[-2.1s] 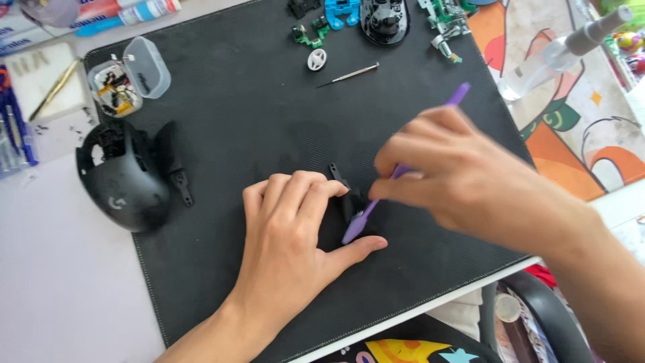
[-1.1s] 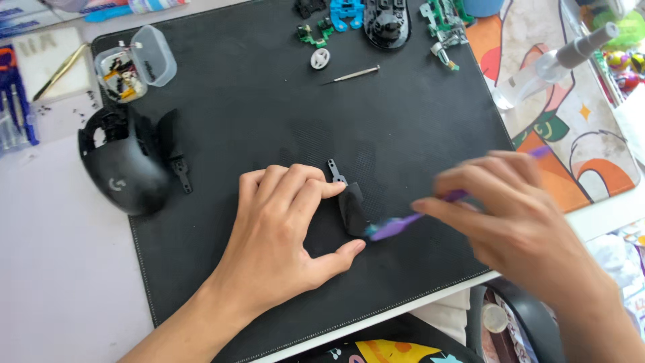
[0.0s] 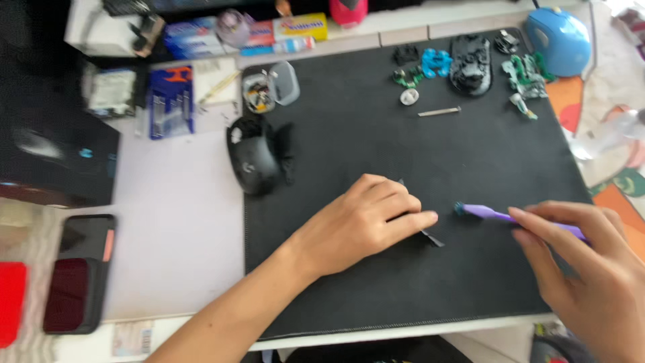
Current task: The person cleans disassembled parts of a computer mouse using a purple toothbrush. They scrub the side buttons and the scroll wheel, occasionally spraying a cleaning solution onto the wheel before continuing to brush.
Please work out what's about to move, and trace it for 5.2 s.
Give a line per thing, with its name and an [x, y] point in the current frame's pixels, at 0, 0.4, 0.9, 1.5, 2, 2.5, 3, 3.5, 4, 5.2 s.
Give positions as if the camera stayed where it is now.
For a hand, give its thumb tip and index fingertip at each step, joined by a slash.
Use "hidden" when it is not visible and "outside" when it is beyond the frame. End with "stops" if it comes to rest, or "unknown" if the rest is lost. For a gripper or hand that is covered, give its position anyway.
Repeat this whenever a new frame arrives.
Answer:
black plastic mouse button: [417, 220] [408, 202] [365, 162] [315, 142] [309, 145] stops
white scroll wheel with black rim: [409, 97] [409, 97] [409, 97] [409, 97] [409, 97] [409, 97] [409, 97] [419, 151] [410, 215] [421, 229]
left hand: [407, 215]/[430, 215] [412, 210]/[402, 155] [363, 160]/[353, 126] [193, 83]/[205, 119] [127, 82]/[145, 131] [138, 84]/[155, 134] [331, 149]/[305, 181] [391, 203]/[382, 183] [402, 233]/[401, 216] [421, 242]/[413, 225]
right hand: [522, 229]/[513, 210] [449, 244]/[469, 208] [371, 209]/[372, 198] [322, 156]/[329, 165] [317, 170]/[315, 169] [321, 174]/[321, 165] [416, 86]/[416, 76] [429, 146]/[427, 153] [480, 216]/[469, 204] [515, 220]/[512, 212]

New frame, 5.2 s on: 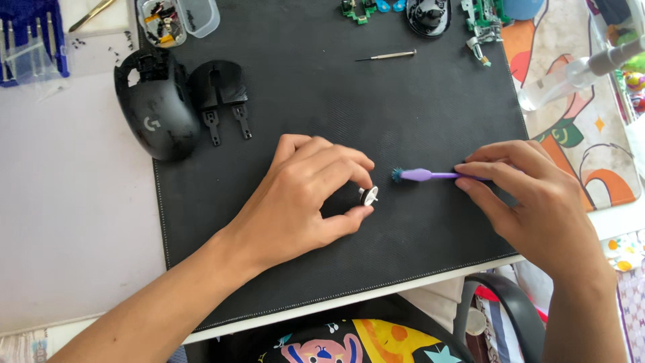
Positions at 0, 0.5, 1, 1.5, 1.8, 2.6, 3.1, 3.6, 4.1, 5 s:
purple toothbrush: [479, 174] [478, 176] [475, 175] [472, 175] [471, 176] [440, 205] [443, 198] [446, 189] [440, 185] [441, 187]
left hand: [369, 210]/[360, 193] [369, 203]/[364, 196] [366, 200]/[368, 205] [368, 199]/[367, 205] [371, 204]/[368, 201] [381, 230]/[369, 159] [380, 230]/[371, 150] [381, 221]/[371, 147] [380, 223]/[374, 154] [376, 212]/[372, 158]
right hand: [463, 180]/[460, 171] [464, 180]/[460, 171] [464, 179]/[463, 170] [463, 180]/[464, 171] [463, 179]/[464, 171] [429, 208]/[410, 199] [430, 198]/[413, 190] [439, 190]/[424, 186] [439, 185]/[418, 185] [435, 183]/[416, 193]

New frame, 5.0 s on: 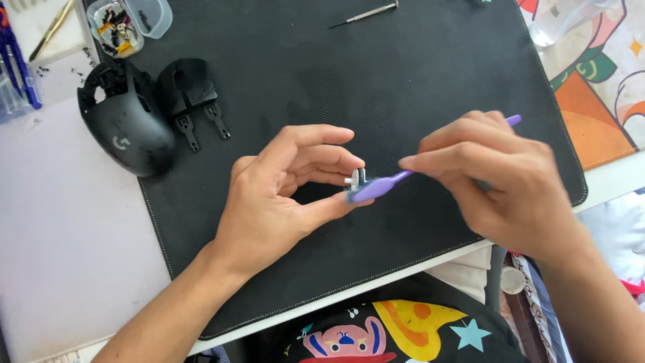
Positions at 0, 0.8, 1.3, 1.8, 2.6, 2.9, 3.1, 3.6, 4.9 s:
purple toothbrush: [435, 159] [427, 155] [451, 141] [421, 155] [433, 145] [433, 150] [431, 154] [421, 160] [439, 145]
white scroll wheel with black rim: [358, 179] [350, 175] [347, 173] [347, 173] [349, 175] [348, 172] [347, 178] [345, 181] [356, 173]
left hand: [365, 199]/[350, 141] [368, 197]/[347, 143] [365, 190]/[345, 137] [367, 190]/[346, 132] [366, 191]/[338, 148] [365, 188]/[344, 131] [368, 195]/[348, 137] [371, 199]/[354, 144] [375, 193]/[356, 120]
right hand: [429, 155]/[409, 170] [419, 151]/[398, 161] [439, 137]/[423, 148] [410, 152]/[388, 160] [422, 141]/[404, 150] [424, 147]/[403, 154] [421, 152]/[401, 161] [412, 156]/[386, 168] [428, 145]/[400, 154]

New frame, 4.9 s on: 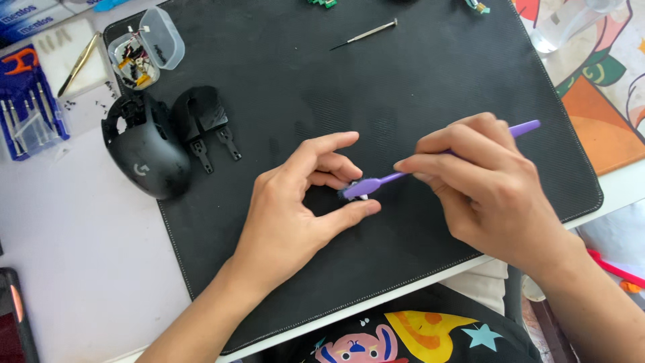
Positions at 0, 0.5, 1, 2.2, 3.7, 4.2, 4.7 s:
purple toothbrush: [440, 159] [463, 157] [446, 151] [424, 159] [439, 136] [409, 144] [420, 141]
white scroll wheel with black rim: [359, 190] [365, 190] [352, 183] [350, 181] [343, 174] [340, 178] [344, 179]
left hand: [379, 209]/[357, 138] [378, 202]/[372, 171] [370, 194]/[357, 174] [366, 197]/[359, 165] [356, 187]/[346, 166] [355, 193]/[339, 154] [357, 196]/[342, 144]
right hand: [429, 159]/[402, 169] [446, 156]/[422, 165] [433, 146]/[409, 153] [412, 158]/[388, 168] [398, 141]/[408, 145] [370, 163]/[380, 157] [385, 151]/[391, 152]

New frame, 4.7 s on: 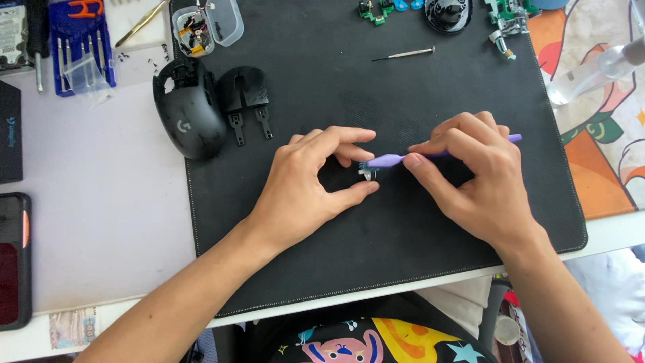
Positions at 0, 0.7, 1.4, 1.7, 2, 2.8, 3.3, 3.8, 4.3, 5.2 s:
purple toothbrush: [441, 151] [449, 152] [455, 152] [459, 151] [443, 160] [458, 159] [495, 149] [458, 168] [485, 162] [487, 161]
white scroll wheel with black rim: [368, 171] [369, 175] [369, 165] [369, 167] [367, 169] [369, 182] [365, 171] [372, 179] [382, 183] [380, 179]
left hand: [375, 190]/[374, 139] [377, 189]/[372, 167] [378, 178]/[374, 130] [377, 182]/[374, 128] [380, 186]/[373, 154] [379, 201]/[374, 168] [377, 193]/[375, 137] [386, 205]/[379, 135] [388, 205]/[386, 120] [386, 198]/[381, 107]
right hand: [409, 155]/[413, 157] [407, 155]/[423, 158] [412, 152]/[427, 155] [417, 147]/[432, 154] [405, 163]/[417, 167] [413, 162]/[429, 166] [461, 140]/[478, 145] [409, 168]/[428, 174] [424, 164]/[444, 166] [424, 169]/[448, 173]

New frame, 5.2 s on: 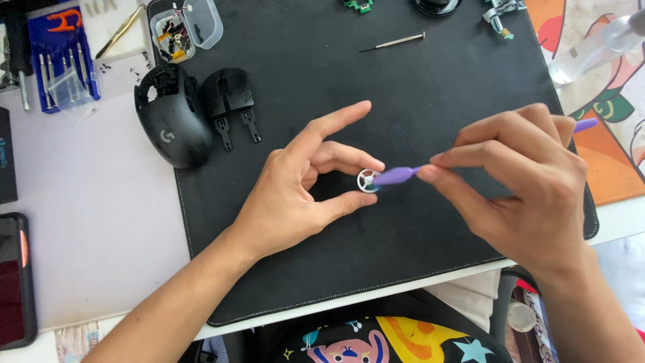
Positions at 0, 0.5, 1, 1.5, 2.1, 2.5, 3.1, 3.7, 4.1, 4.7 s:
purple toothbrush: [484, 153] [515, 145] [514, 144] [499, 145] [479, 151] [516, 150] [513, 156] stops
white scroll wheel with black rim: [369, 180] [361, 173] [361, 170] [368, 167] [374, 172] [353, 149] [368, 172] [362, 182] [364, 181] [367, 177]
clear spray bottle: [607, 42] [607, 42] [607, 42] [607, 42] [607, 42] [607, 42] [624, 31] [425, 202] [432, 200] [429, 208]
left hand: [376, 201]/[365, 105] [375, 193]/[365, 112] [367, 191]/[372, 140] [367, 189]/[347, 101] [372, 190]/[357, 104] [357, 171]/[347, 114] [371, 187]/[375, 140] [368, 200]/[363, 139] [364, 199]/[368, 145] [362, 196]/[367, 130]
right hand: [416, 166]/[442, 169] [445, 155]/[473, 157] [455, 151]/[479, 155] [432, 146]/[451, 154] [419, 148]/[438, 157] [478, 146]/[493, 149] [615, 29]/outside [400, 212]/[387, 173] [401, 213]/[396, 174] [404, 217]/[403, 179]

